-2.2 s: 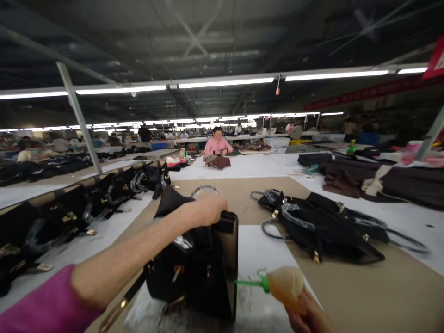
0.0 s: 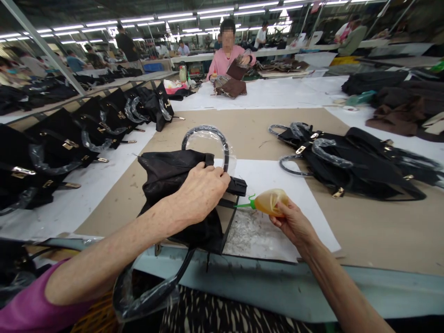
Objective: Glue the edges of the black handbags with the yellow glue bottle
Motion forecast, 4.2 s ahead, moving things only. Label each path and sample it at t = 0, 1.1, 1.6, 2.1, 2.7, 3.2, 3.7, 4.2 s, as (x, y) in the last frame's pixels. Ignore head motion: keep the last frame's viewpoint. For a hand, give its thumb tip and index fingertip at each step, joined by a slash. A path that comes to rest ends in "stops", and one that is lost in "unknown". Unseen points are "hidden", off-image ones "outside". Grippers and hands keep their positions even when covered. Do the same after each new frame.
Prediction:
yellow glue bottle with green nozzle: (271, 203) (274, 223) (278, 227) (282, 249) (277, 247) (271, 246) (278, 243) (274, 229)
black handbag with plastic-wrapped handles: (189, 199) (190, 202) (190, 200) (189, 201) (189, 200) (187, 208) (186, 207) (189, 203)
right hand: (274, 201)/(272, 195) (282, 220)/(276, 215) (288, 226)/(281, 221) (293, 247)/(283, 240) (289, 250)/(281, 241) (290, 244)/(272, 241) (292, 243)/(280, 234) (281, 229)/(274, 221)

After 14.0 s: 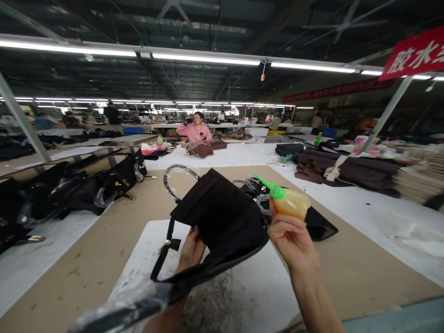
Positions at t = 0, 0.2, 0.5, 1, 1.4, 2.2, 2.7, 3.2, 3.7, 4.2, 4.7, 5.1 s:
yellow glue bottle with green nozzle: (290, 203) (280, 193) (256, 192) (227, 183) (223, 182) (216, 188) (223, 187) (219, 183) (219, 186) (247, 201) (283, 230) (277, 230)
black handbag with plastic-wrapped handles: hidden (227, 236) (213, 262) (197, 263) (196, 262) (169, 261) (178, 255) (178, 254) (183, 254) (172, 248) (162, 266) (181, 265)
right hand: (289, 213)/(282, 196) (280, 201)/(277, 191) (255, 196)/(257, 193) (230, 183)/(229, 181) (225, 182)/(224, 179) (221, 185)/(220, 186) (220, 187)/(222, 185) (217, 182)/(219, 182) (217, 185)/(219, 182) (241, 211)/(242, 197) (287, 234)/(284, 229) (284, 235)/(279, 224)

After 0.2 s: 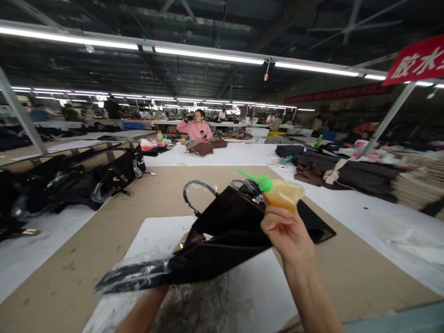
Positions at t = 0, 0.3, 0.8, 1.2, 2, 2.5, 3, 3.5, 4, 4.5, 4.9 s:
yellow glue bottle with green nozzle: (282, 194) (258, 193) (228, 183) (225, 182) (217, 188) (224, 186) (220, 182) (220, 185) (248, 202) (285, 232) (278, 232)
black handbag with plastic-wrapped handles: (225, 236) (211, 262) (197, 265) (195, 263) (167, 261) (176, 255) (177, 254) (181, 254) (171, 249) (160, 267) (179, 266)
left hand: (196, 241)/(197, 240) (153, 233)/(161, 233) (195, 286)/(191, 248) (169, 278)/(178, 278) (168, 243)/(170, 222) (149, 234)/(155, 229) (169, 222)/(173, 220) (175, 233)/(178, 236) (169, 209)/(166, 209) (184, 217)/(186, 215) (205, 219)/(208, 216)
right hand: (283, 203)/(279, 192) (256, 197)/(259, 194) (231, 183)/(230, 181) (226, 182)/(225, 179) (222, 185)/(221, 186) (221, 187)/(223, 185) (218, 182)/(220, 181) (218, 185)/(220, 181) (243, 212)/(243, 197) (288, 237)/(285, 231) (285, 237)/(280, 226)

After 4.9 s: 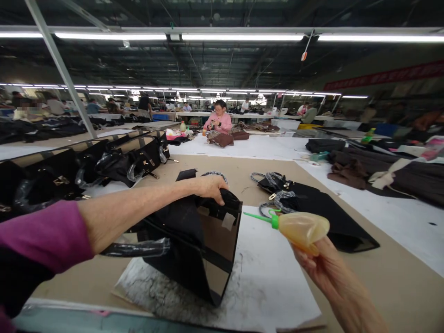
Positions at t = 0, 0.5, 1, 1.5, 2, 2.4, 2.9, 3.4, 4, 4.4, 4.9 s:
yellow glue bottle with green nozzle: (302, 229) (295, 220) (292, 213) (289, 223) (291, 227) (285, 240) (281, 253) (271, 268) (266, 285) (274, 277) (267, 248)
black handbag with plastic-wrapped handles: (194, 242) (199, 241) (200, 240) (200, 243) (200, 243) (201, 241) (200, 240) (199, 241) (185, 251) (173, 269) (180, 263)
left hand: (221, 205)/(224, 203) (225, 203)/(228, 201) (224, 201)/(230, 201) (225, 202)/(231, 203) (226, 204)/(232, 204) (226, 204)/(231, 205) (225, 206)/(231, 207) (225, 209)/(229, 210) (215, 230)/(215, 230) (200, 225)/(208, 227) (204, 226)/(209, 226)
right hand: (310, 236)/(304, 224) (300, 225)/(298, 214) (293, 215)/(292, 209) (291, 223)/(289, 218) (293, 225)/(290, 220) (288, 239)/(286, 233) (284, 253)/(280, 247) (273, 270)/(269, 261) (270, 285)/(266, 279) (280, 276)/(279, 267) (271, 248)/(268, 240)

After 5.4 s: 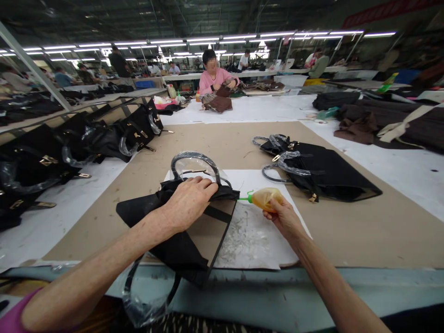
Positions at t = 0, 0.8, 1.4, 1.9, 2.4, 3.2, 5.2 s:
yellow glue bottle with green nozzle: (266, 199) (264, 213) (260, 228) (257, 251) (257, 273) (264, 282) hidden
right hand: (270, 198)/(266, 194) (267, 211)/(265, 207) (265, 226)/(262, 221) (261, 247)/(257, 239) (261, 269)/(257, 264) (266, 280)/(262, 273) unknown

